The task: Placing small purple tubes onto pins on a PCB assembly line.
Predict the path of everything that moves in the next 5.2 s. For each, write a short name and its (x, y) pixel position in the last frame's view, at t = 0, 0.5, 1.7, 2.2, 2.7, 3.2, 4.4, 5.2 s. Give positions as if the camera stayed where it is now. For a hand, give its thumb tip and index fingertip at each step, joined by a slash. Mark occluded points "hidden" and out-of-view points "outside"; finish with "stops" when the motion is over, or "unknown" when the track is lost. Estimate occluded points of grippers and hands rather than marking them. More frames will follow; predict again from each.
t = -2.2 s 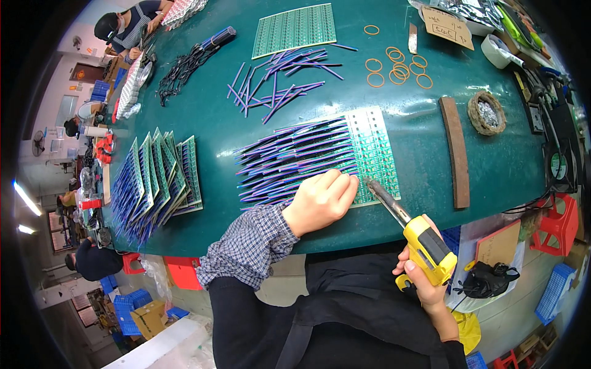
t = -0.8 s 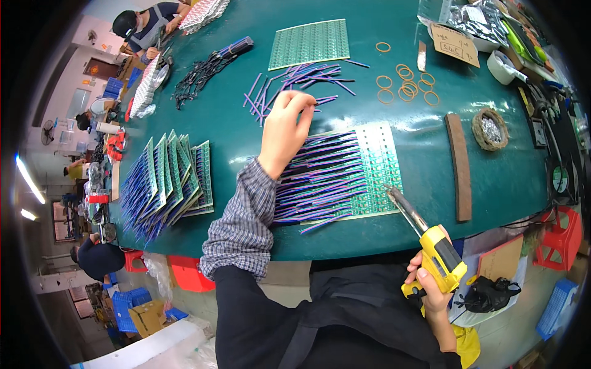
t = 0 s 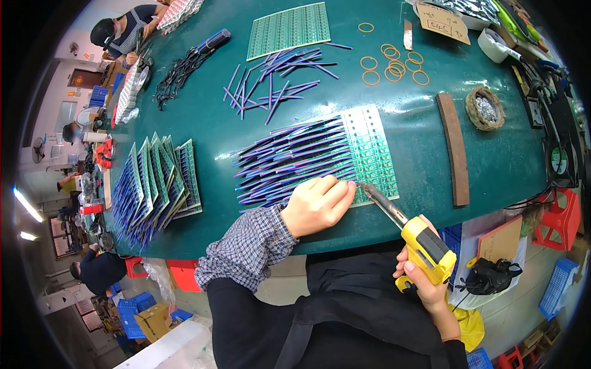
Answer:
yellow soldering gun: (426, 247) (426, 249) (425, 252) (436, 250) (436, 249) (438, 249) (428, 257) (426, 261)
short purple-blue wire: hidden hidden hidden hidden (294, 89) (353, 179) (353, 189) (354, 191)
left hand: (339, 196)/(351, 184) (340, 195)/(352, 183) (341, 196)/(353, 185) (342, 194)/(351, 185) (293, 96)/(296, 91) (341, 185)/(350, 178) (342, 201)/(354, 191) (344, 201)/(356, 192)
right hand: (407, 264)/(418, 221) (406, 267)/(419, 222) (407, 266)/(419, 225) (413, 266)/(429, 223) (415, 264)/(432, 222) (420, 267)/(432, 221) (407, 273)/(422, 229) (408, 273)/(419, 232)

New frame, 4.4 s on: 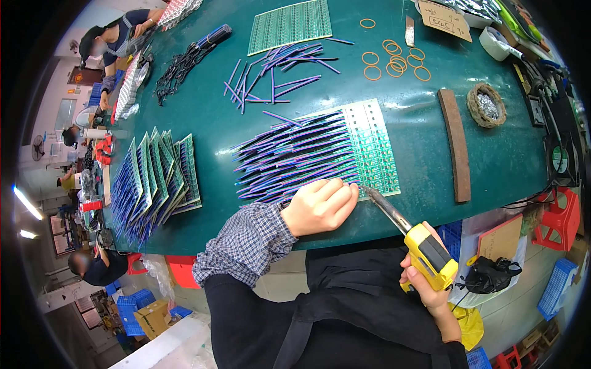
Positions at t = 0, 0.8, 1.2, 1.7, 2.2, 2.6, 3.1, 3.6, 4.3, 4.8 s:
yellow soldering gun: (428, 254) (427, 258) (436, 255) (437, 250) (437, 249) (439, 241) (444, 204) (454, 223) (436, 258) (430, 257)
short purple-blue wire: (354, 184) (354, 186) (353, 185) (315, 210) (315, 210) (315, 210) hidden hidden hidden hidden
short purple-blue wire: (283, 119) (283, 119) (283, 119) (283, 119) (283, 119) (281, 119) (261, 140) (339, 198) (353, 196) (352, 195)
left hand: (342, 196)/(354, 186) (344, 196)/(356, 187) (344, 195)/(355, 187) (310, 105)/(309, 100) (293, 80)/(290, 74) (288, 119)/(294, 112) (307, 119)/(309, 112) (363, 193)/(358, 188) (346, 202)/(355, 194) (346, 202)/(353, 195)
right hand: (408, 270)/(422, 225) (408, 270)/(420, 229) (413, 271)/(432, 224) (415, 266)/(432, 221) (416, 264)/(424, 232) (419, 257)/(433, 218) (432, 239)/(432, 230) (438, 238)/(433, 231) (415, 273)/(431, 228) (410, 274)/(424, 229)

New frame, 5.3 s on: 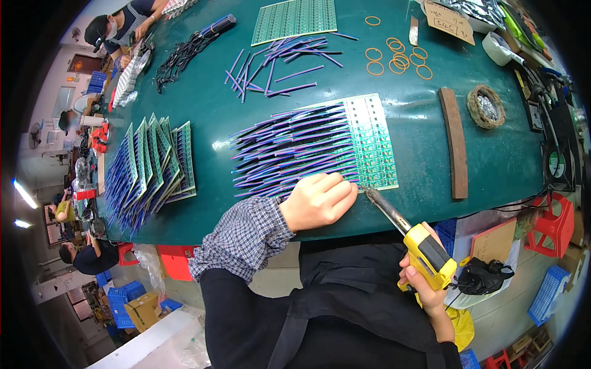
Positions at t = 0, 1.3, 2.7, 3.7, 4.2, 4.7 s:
yellow soldering gun: (428, 254) (506, 224) (462, 204) (461, 204) (462, 204) (455, 215)
green circuit board panel with purple wires: (334, 147) (328, 148) (326, 193) stops
short purple-blue wire: hidden hidden (308, 88) (320, 90) (320, 95) (332, 95)
left hand: (344, 194)/(353, 188) (352, 201)/(351, 198) (311, 100)/(310, 92) (318, 92)/(317, 89) (320, 96)/(318, 90) (330, 112)/(332, 102)
right hand: (408, 270)/(422, 227) (485, 235)/(506, 191) (449, 221)/(454, 179) (446, 218)/(446, 188) (446, 219)/(444, 190) (437, 233)/(440, 195)

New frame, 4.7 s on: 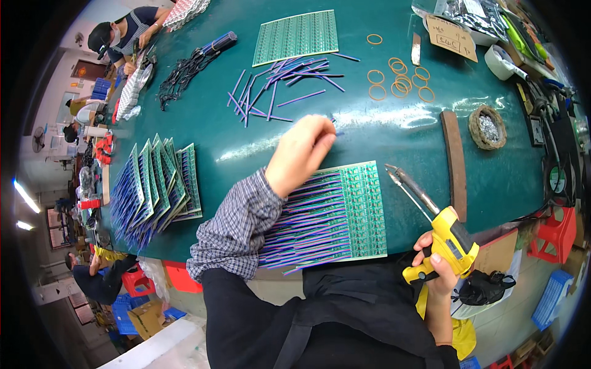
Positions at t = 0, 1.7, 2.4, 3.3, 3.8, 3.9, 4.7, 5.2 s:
yellow soldering gun: (452, 238) (422, 238) (434, 242) (437, 244) (425, 244) (425, 243) (424, 246) (423, 249)
short purple-blue wire: (332, 122) (352, 169) (352, 168) hidden hidden hidden hidden hidden
short purple-blue wire: (315, 133) (315, 133) (315, 133) (346, 146) (353, 174) stops
left hand: (331, 139)/(333, 129) (342, 177)/(352, 171) (343, 180)/(352, 172) (339, 150)/(342, 141) (342, 185)/(353, 175) (342, 185)/(354, 175) (344, 188)/(355, 176) (346, 189)/(353, 178)
right hand: (434, 256)/(438, 218) (402, 253)/(415, 213) (410, 255)/(427, 215) (416, 258)/(432, 217) (404, 258)/(416, 221) (405, 257)/(414, 222) (402, 259)/(418, 219) (402, 261)/(419, 220)

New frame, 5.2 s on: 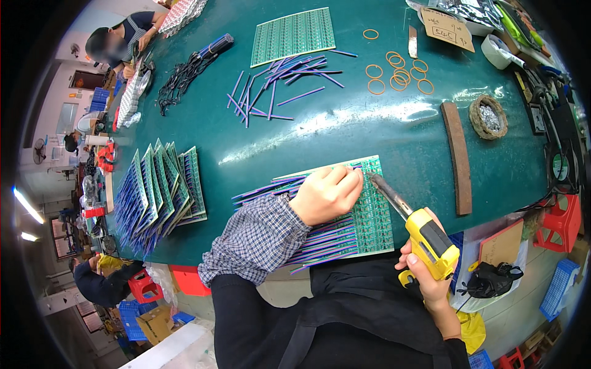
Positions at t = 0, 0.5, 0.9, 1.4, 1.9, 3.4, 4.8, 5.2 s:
yellow soldering gun: (429, 242) (438, 242) (446, 241) (441, 243) (431, 244) (426, 248) (453, 249) (437, 250)
short purple-blue wire: (273, 116) (273, 116) (280, 113) (334, 142) (359, 175) (359, 177) hidden hidden
short purple-blue wire: (301, 96) (301, 96) (301, 96) (301, 96) (301, 96) (301, 96) (331, 116) (359, 181)
left hand: (350, 184)/(356, 174) (349, 184)/(355, 175) (297, 128)/(300, 122) (328, 150)/(331, 141) (347, 187)/(357, 177) (350, 188)/(357, 180) (327, 119)/(328, 115) (350, 190)/(357, 183)
right hand: (409, 255)/(424, 213) (416, 256)/(432, 213) (422, 255)/(439, 215) (420, 258)/(436, 215) (412, 259)/(425, 216) (408, 263)/(423, 220) (431, 261)/(449, 218) (416, 264)/(429, 223)

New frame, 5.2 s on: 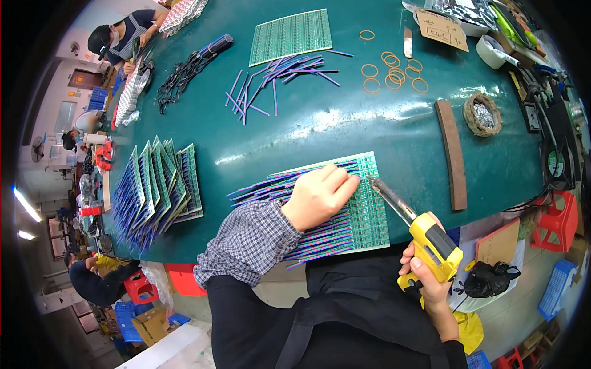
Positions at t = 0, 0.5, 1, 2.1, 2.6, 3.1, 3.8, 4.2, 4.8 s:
yellow soldering gun: (434, 245) (427, 245) (428, 249) (438, 247) (440, 249) (440, 249) (428, 251) stops
short purple-blue wire: (275, 97) (275, 97) (275, 97) (275, 97) (277, 89) (353, 173) (357, 186) stops
left hand: (347, 187)/(354, 179) (346, 191)/(355, 183) (349, 190)/(353, 184) (348, 193)/(355, 185) (281, 92)/(270, 94) (340, 177)/(350, 166) (346, 199)/(355, 189) stops
right hand: (413, 260)/(426, 219) (407, 261)/(419, 220) (406, 263)/(420, 222) (415, 261)/(432, 220) (418, 262)/(434, 221) (419, 265)/(434, 222) (409, 266)/(420, 226) (408, 269)/(419, 228) (408, 271)/(420, 228)

